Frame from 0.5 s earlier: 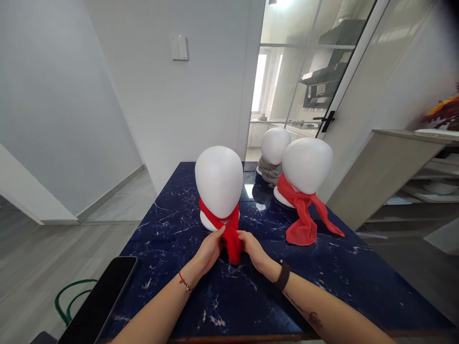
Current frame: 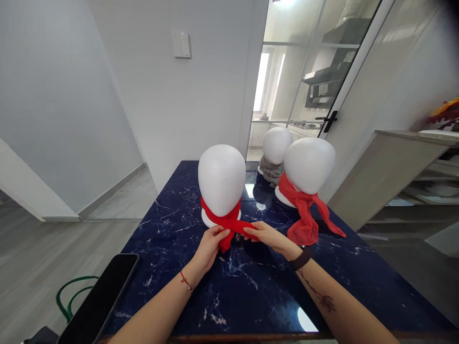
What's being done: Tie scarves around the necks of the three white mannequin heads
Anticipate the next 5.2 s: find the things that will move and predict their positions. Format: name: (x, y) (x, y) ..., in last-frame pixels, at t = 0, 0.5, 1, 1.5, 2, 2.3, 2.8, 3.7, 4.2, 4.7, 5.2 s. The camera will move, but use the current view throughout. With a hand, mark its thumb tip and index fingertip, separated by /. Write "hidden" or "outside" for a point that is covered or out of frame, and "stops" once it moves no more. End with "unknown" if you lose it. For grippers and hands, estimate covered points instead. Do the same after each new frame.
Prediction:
left hand: (231, 230)/(230, 233) (235, 235)/(232, 223) (235, 235)/(235, 226) (234, 234)/(234, 222) (232, 228)/(236, 225) (230, 227)/(233, 226) (221, 228)/(216, 228) (227, 229)/(229, 237) (226, 228)/(228, 229) (231, 225)/(231, 229) (198, 219)/(199, 213)
right hand: (241, 230)/(241, 236) (236, 235)/(237, 240) (237, 217)/(234, 221) (237, 214)/(235, 219) (244, 217)/(242, 212) (237, 222)/(233, 222) (257, 199)/(257, 200) (237, 232)/(236, 233) (235, 225)/(238, 222) (231, 222)/(236, 224) (249, 224)/(247, 212)

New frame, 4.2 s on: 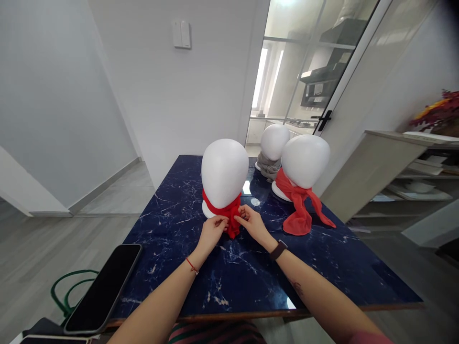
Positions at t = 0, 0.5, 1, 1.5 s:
left hand: (227, 219)/(229, 220) (231, 216)/(232, 221) (199, 211)/(200, 206) (210, 202)/(214, 196)
right hand: (235, 216)/(238, 213) (232, 214)/(237, 216) (248, 216)/(246, 205) (225, 219)/(231, 194)

